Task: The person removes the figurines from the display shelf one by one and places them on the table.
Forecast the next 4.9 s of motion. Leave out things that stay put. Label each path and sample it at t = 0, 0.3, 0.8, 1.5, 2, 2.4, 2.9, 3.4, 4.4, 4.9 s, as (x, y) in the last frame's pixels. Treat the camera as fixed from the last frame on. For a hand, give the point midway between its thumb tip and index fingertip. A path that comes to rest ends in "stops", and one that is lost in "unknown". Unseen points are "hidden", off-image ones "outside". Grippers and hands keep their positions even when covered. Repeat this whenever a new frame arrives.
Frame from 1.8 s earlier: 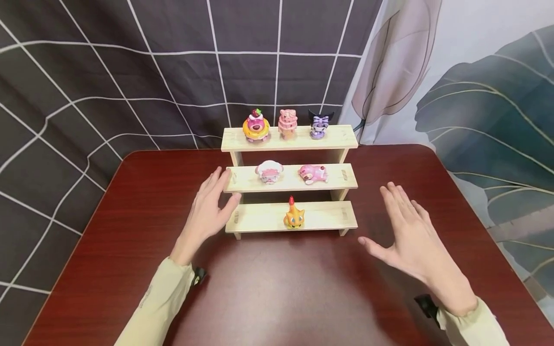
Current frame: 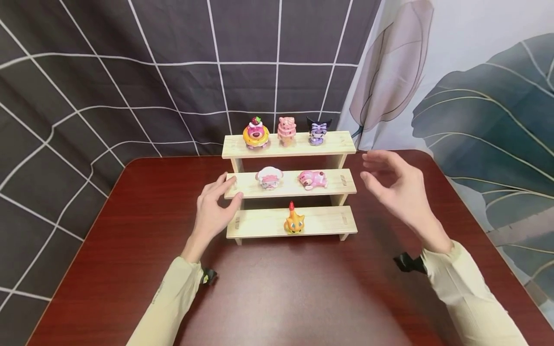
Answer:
purple figurine with black ears: (318, 132) (318, 132) (318, 132) (318, 132) (318, 132) (318, 132) (319, 132) (318, 133) (318, 138) (317, 148)
right hand: (370, 165) (356, 149) (345, 131) (332, 127) (326, 127) (325, 128) (322, 128) (322, 129) (322, 135) (320, 145)

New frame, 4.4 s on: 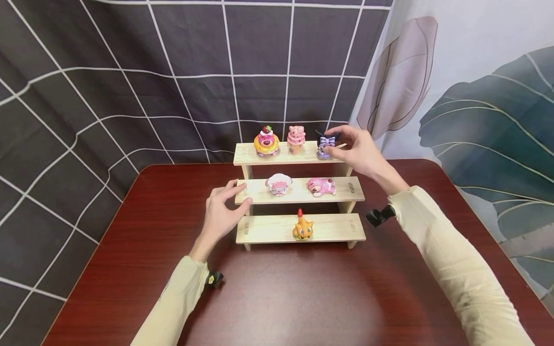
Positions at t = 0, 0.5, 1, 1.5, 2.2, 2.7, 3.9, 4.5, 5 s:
purple figurine with black ears: (326, 145) (325, 155) (320, 174) (312, 198) (296, 223) (284, 236) (259, 279) (254, 287) (251, 287)
right hand: (330, 142) (328, 152) (322, 172) (314, 197) (298, 224) (285, 237) (262, 283) (256, 292) (253, 292)

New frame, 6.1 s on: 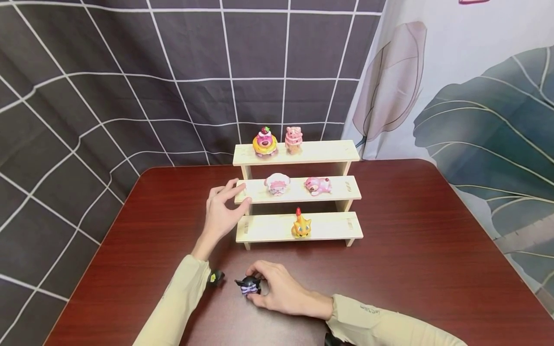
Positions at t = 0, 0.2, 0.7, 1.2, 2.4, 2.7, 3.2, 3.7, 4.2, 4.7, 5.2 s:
right hand: (250, 291) (251, 289) (259, 280) (273, 268) (310, 193) (315, 175) (315, 158) (311, 144) (305, 139) (300, 138) (297, 138)

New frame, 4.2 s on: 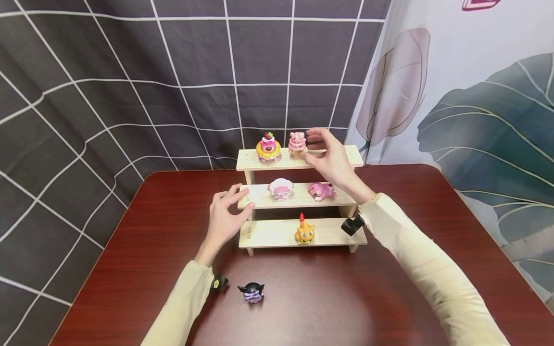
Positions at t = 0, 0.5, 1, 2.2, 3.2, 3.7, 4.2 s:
pink ice cream bear figurine: (297, 145) (297, 144) (298, 144) (299, 146) (301, 159) (301, 172) (299, 187)
right hand: (308, 144) (303, 143) (300, 142) (301, 144) (303, 158) (304, 173) (302, 188)

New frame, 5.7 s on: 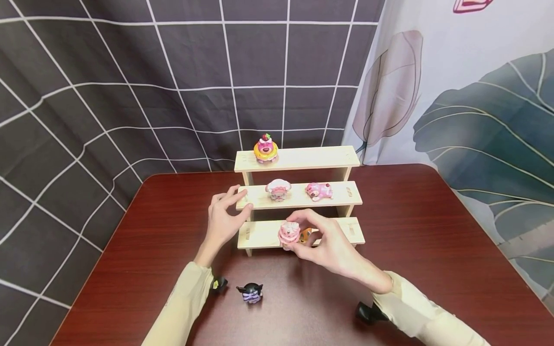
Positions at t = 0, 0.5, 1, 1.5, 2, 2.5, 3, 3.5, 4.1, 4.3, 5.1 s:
pink ice cream bear figurine: (289, 235) (288, 248) (287, 260) (286, 271) (284, 277) (282, 282) (281, 285) (282, 291) stops
right hand: (291, 237) (291, 252) (289, 264) (287, 275) (284, 281) (282, 287) (281, 291) (284, 297) (283, 296) (283, 295) (292, 287)

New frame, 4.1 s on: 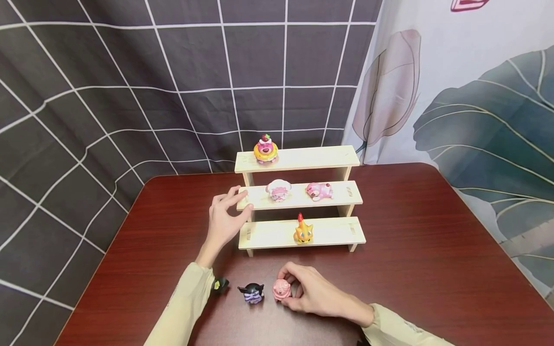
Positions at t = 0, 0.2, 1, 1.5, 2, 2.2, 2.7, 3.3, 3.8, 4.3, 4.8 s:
right hand: (284, 295) (284, 295) (293, 286) (308, 295) (313, 272) (312, 250) (310, 210) (301, 179) (293, 163) (287, 154) (279, 149)

